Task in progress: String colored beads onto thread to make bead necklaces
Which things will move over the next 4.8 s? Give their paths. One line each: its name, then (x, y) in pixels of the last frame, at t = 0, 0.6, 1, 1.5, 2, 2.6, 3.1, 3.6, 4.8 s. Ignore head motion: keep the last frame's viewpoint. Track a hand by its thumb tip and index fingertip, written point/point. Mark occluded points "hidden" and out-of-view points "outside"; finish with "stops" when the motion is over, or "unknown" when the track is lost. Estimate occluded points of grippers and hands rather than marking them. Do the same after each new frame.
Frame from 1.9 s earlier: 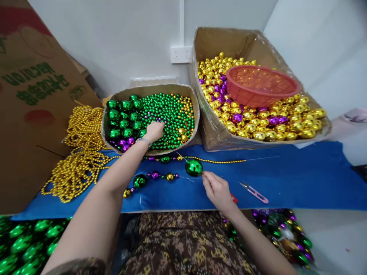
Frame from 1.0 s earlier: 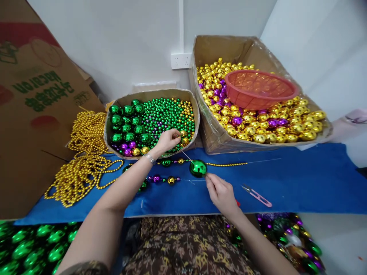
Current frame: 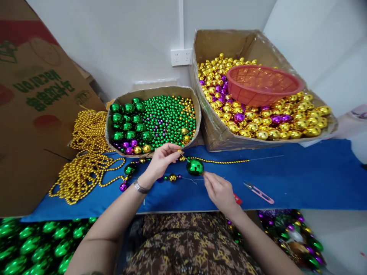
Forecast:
long beading needle: (188, 160) (196, 154) (204, 149) (280, 147) (222, 153) (177, 170) (180, 168) (184, 168) (190, 156)
multicolored bead necklace strand: (161, 179) (161, 179) (161, 179) (150, 171) (152, 174) stops
large green bead: (195, 167) (194, 177) (196, 182) (187, 178) (182, 174) stops
small gold bead: (182, 153) (193, 169) (201, 181) (196, 179) (191, 177) stops
medium purple bead: hidden hidden hidden hidden hidden hidden (162, 150) (167, 153) (199, 165)
left hand: (182, 152)/(181, 148) (192, 162)/(196, 161) (195, 178)/(199, 161) (190, 178)/(186, 176) (140, 143)/(140, 141) (140, 143)/(143, 140) (160, 148)/(161, 144) (163, 150)/(164, 150) (174, 145)/(178, 145)
right hand: (205, 177)/(200, 175) (199, 172)/(192, 165) (205, 166)/(197, 165) (271, 153)/(262, 154) (222, 171)/(217, 167) (198, 182)/(191, 179) (195, 182)/(189, 179) (198, 182)/(192, 178) (206, 175)/(202, 173)

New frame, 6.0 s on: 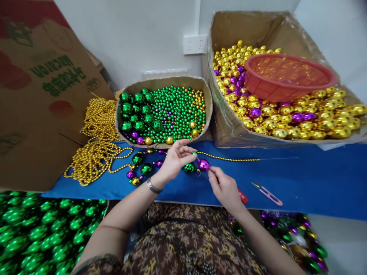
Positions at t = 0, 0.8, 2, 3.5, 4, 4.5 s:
long beading needle: (198, 160) (202, 148) (197, 159) (192, 146) (189, 144) (188, 147)
medium purple bead: (204, 165) (211, 163) (202, 164) (208, 168) stops
small green bead: (195, 154) (207, 156) (195, 156) (202, 160) stops
medium gold bead: (194, 133) (198, 130) (185, 144) (195, 152) stops
left hand: (197, 156)/(192, 143) (198, 135)/(201, 132) (187, 144)/(181, 139) (175, 127)/(176, 129) (182, 134)/(183, 132) (183, 136)/(184, 135)
right hand: (209, 172)/(206, 171) (215, 170)/(212, 173) (209, 173)/(204, 173) (209, 173)/(210, 166) stops

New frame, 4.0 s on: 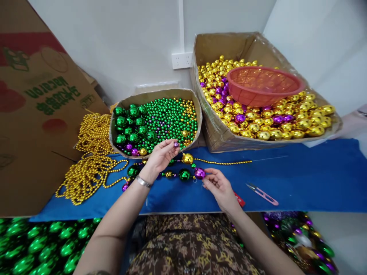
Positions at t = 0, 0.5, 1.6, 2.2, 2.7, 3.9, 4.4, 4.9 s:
long beading needle: (182, 152) (182, 155) (196, 173) hidden hidden (292, 154) (262, 156) (245, 157)
multicolored bead necklace strand: (159, 174) (159, 174) (159, 174) (159, 174) (159, 174) (155, 177) (162, 180) (152, 187)
small gold bead: (194, 177) hidden hidden hidden hidden (190, 185) (190, 189) (190, 189)
medium purple bead: (200, 173) (199, 175) (200, 178) hidden hidden (192, 191) stops
small green bead: (194, 166) (193, 167) (195, 173) hidden hidden (203, 187) stops
medium gold bead: (188, 159) (187, 161) (191, 167) (198, 176) hidden (213, 184) stops
small purple bead: (176, 144) (177, 149) (186, 161) hidden hidden (224, 180) stops
left hand: (175, 143)/(176, 141) (175, 145)/(177, 144) (187, 161)/(186, 156) (207, 173)/(208, 173) (214, 176)/(217, 174) (187, 189)/(190, 179) (143, 192)/(138, 179) (122, 183)/(127, 174)
right hand: (203, 178)/(205, 171) (204, 179)/(205, 172) (204, 182)/(204, 176) (208, 181)/(205, 175) (206, 184)/(208, 186) (262, 162)/(263, 158) (251, 165)/(252, 160) (228, 172)/(227, 167)

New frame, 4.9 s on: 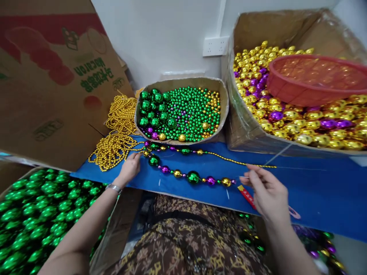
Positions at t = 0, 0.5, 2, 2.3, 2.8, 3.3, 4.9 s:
long beading needle: (275, 157) (295, 156) (301, 163) (273, 157) (292, 161) (315, 164) hidden
multicolored bead necklace strand: (165, 170) (165, 167) (148, 166) (140, 162) (146, 165) (159, 162) (159, 165)
large green bead: (193, 178) (196, 173) (184, 167) stops
left hand: (140, 160)/(144, 153) (193, 178)/(196, 165) (141, 162)/(145, 159) (133, 158)/(140, 153) (138, 164)/(142, 155) (156, 164)/(158, 154) (161, 165)/(161, 153)
right hand: (250, 169)/(248, 164) (272, 167)/(266, 164) (271, 173)/(268, 170) (251, 172)/(248, 168) (265, 172)/(262, 170) (281, 170)/(277, 166) unknown

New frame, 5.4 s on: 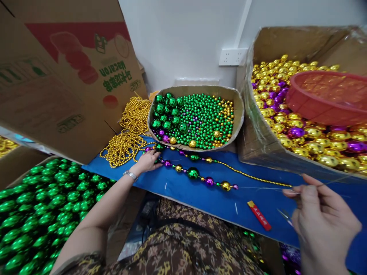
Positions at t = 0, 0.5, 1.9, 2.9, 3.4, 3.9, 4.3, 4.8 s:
long beading needle: (335, 180) (326, 176) (313, 158) (296, 160) hidden hidden hidden (333, 165)
left hand: (162, 163)/(161, 153) (164, 162)/(161, 151) (216, 173)/(213, 158) (229, 194)/(232, 181) (236, 194)/(232, 190) (234, 190)/(230, 187) (233, 191)/(231, 187) (219, 170)/(221, 163)
right hand: (302, 182)/(303, 173) (295, 182)/(296, 172) (283, 181)/(281, 170) (275, 182)/(273, 170) (298, 187)/(298, 177) (307, 185)/(310, 176) (310, 187)/(310, 177) (294, 185)/(293, 173)

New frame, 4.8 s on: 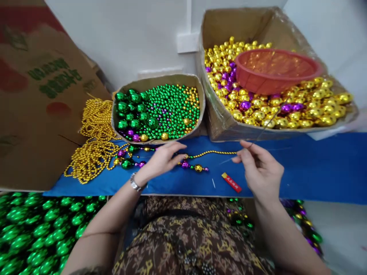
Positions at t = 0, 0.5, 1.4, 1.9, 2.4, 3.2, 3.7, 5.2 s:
long beading needle: (265, 128) (263, 127) (255, 122) (210, 140) (211, 144) (194, 151) (196, 153) (195, 143)
multicolored bead necklace strand: (142, 164) (145, 164) (159, 162) (144, 164) stops
large green bead: hidden hidden hidden hidden hidden (172, 134) (179, 137) (205, 153)
left hand: (187, 157)/(189, 149) (186, 157)/(188, 150) (178, 151)/(183, 145) (171, 126)/(174, 125) (156, 118)/(156, 113) (170, 130)/(175, 123) (182, 141)/(180, 127) (162, 125)/(164, 124)
right hand: (243, 152)/(242, 142) (242, 150)/(240, 141) (240, 148)/(237, 138) (220, 159)/(215, 152) (220, 161)/(216, 153) (210, 165)/(204, 158) (210, 165)/(204, 159) (215, 164)/(211, 162)

